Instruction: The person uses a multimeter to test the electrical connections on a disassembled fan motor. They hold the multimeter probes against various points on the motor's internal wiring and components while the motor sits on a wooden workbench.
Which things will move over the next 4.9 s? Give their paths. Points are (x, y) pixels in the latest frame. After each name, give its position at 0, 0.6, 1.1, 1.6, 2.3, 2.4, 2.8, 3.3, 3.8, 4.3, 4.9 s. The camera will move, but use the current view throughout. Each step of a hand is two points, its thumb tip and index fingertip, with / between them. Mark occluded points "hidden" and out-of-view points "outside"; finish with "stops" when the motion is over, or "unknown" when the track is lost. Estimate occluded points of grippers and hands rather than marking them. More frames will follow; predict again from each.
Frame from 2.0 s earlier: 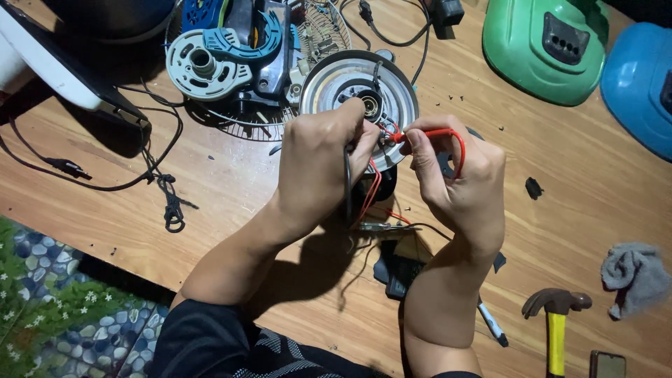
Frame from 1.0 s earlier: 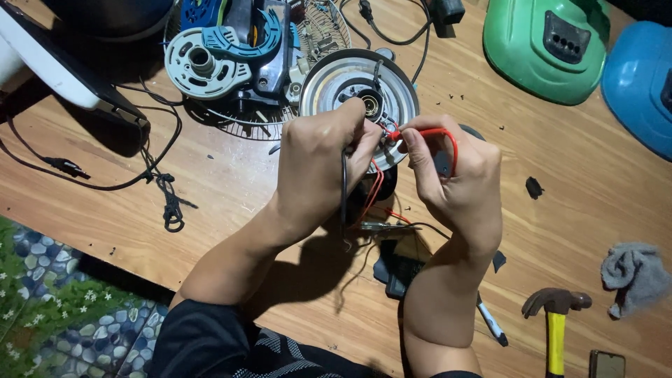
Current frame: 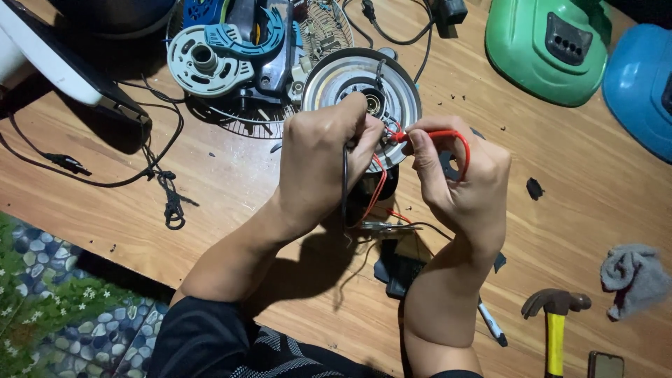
red multimeter probe: (406, 135) (407, 136) (407, 136) (413, 134) (418, 121) (414, 121) (423, 124) (408, 135) (397, 142) (400, 138) (404, 137)
black multimeter probe: (350, 144) (352, 145) (348, 143) (334, 136) (324, 117) (323, 119) (324, 114) stops
left hand: (368, 111)/(356, 144) (367, 113)/(355, 144) (365, 110)/(353, 145) (352, 99)/(343, 128) (338, 77)/(333, 110) (342, 78)/(337, 110) (340, 77)/(333, 106) (347, 79)/(338, 107) (344, 78)/(334, 106) stops
right hand: (419, 129)/(408, 132) (418, 128)/(406, 131) (418, 128)/(406, 131) (424, 128)/(417, 128) (431, 118)/(423, 117) (427, 119)/(420, 119) (441, 120)/(432, 122) (420, 129)/(410, 131) (405, 139)/(399, 138) (409, 134)/(404, 135) (415, 131)/(408, 133)

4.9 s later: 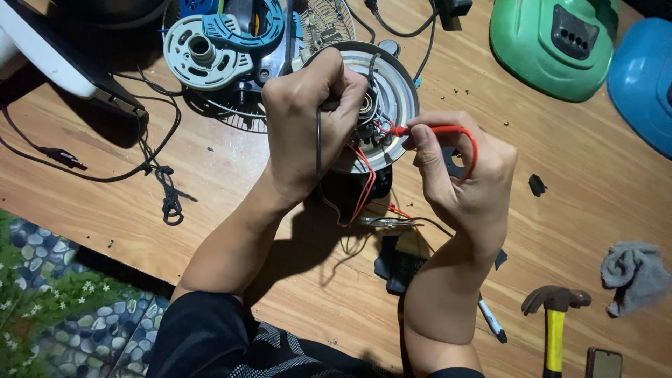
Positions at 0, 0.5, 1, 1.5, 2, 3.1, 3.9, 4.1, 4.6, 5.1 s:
black multimeter probe: (330, 105) (329, 104) (329, 104) (328, 104) (321, 124) (330, 114) (333, 116) (333, 114) (334, 114) (338, 127)
left hand: (345, 68)/(334, 99) (346, 67)/(335, 99) (348, 66)/(334, 96) (345, 68)/(334, 98) (339, 80)/(326, 119) (351, 81)/(334, 110) (352, 85)/(334, 113) (350, 82)/(333, 111) (356, 83)/(341, 109) (361, 99)/(347, 122)

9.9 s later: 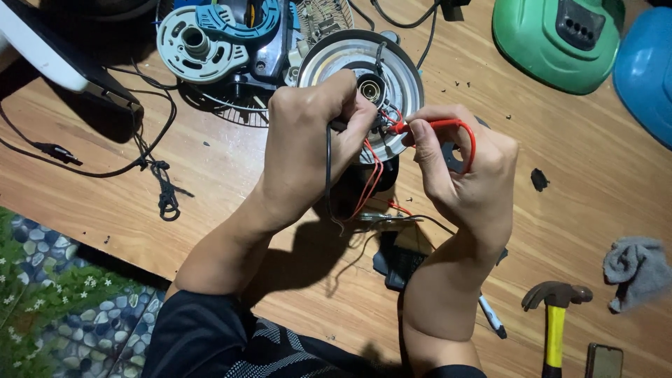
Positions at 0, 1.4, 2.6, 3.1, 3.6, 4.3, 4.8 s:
red multimeter probe: (407, 127) (407, 113) (404, 113) (403, 110) (392, 117) stops
black multimeter probe: (337, 125) (332, 110) (330, 109) (334, 110) (336, 108) (333, 105) (331, 104)
left hand: (362, 94)/(343, 120) (352, 75)/(337, 103) (352, 75)/(337, 103) (356, 77)/(337, 104) (357, 79)/(335, 104) (355, 79)/(335, 101) (351, 75)/(331, 103)
right hand: (419, 120)/(412, 120) (420, 111)/(411, 111) (414, 113)/(407, 107) (411, 113)/(405, 106) (399, 119)/(394, 116) stops

